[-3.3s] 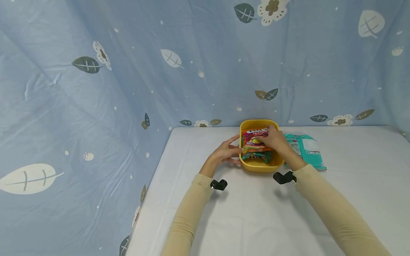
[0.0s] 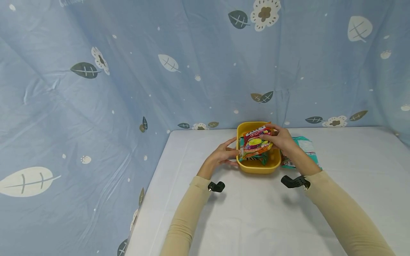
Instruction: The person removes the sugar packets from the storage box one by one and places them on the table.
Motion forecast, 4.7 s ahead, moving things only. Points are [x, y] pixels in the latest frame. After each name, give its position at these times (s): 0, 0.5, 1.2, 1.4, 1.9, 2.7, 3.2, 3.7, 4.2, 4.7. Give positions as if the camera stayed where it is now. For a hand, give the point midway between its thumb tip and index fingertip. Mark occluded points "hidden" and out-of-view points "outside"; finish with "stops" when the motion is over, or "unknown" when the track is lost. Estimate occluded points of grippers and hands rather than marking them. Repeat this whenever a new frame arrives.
orange and purple Fox's candy packet: [258, 141] [259, 140] [262, 138] [263, 138] [265, 137] [271, 136] [275, 135] [282, 133] [289, 132] [296, 133]
right hand: [263, 129] [264, 127] [268, 126] [269, 125] [271, 123] [279, 123] [284, 121] [291, 120] [299, 119] [307, 119]

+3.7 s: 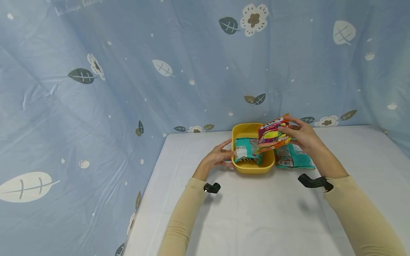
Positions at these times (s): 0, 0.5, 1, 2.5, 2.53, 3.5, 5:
orange and purple Fox's candy packet: [274, 134] [281, 133] [287, 133] [306, 136] [307, 136] [316, 139] [325, 147]
right hand: [282, 121] [290, 119] [298, 119] [318, 121] [318, 122] [329, 125] [340, 133]

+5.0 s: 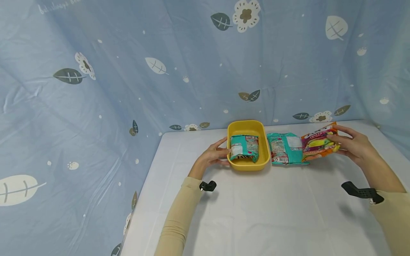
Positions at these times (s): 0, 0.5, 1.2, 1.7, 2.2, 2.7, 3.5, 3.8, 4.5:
right hand: [333, 128] [336, 130] [337, 131] [339, 132] [339, 135] [337, 138] [336, 141] stops

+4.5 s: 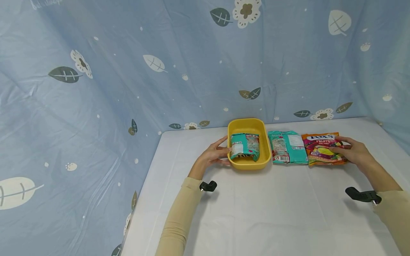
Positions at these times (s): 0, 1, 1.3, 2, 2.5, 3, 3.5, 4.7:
right hand: [339, 141] [337, 143] [337, 143] [337, 145] [337, 147] [336, 149] [332, 145] [315, 138]

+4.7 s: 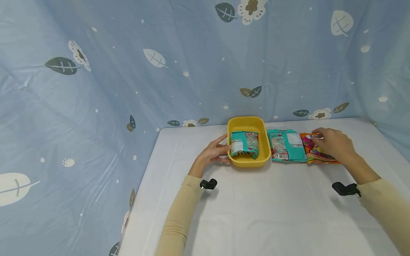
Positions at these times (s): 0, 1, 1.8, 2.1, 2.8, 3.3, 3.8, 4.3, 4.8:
right hand: [315, 137] [302, 132] [289, 131] [286, 131] [275, 132] [267, 132] [260, 131] [255, 133] [251, 135]

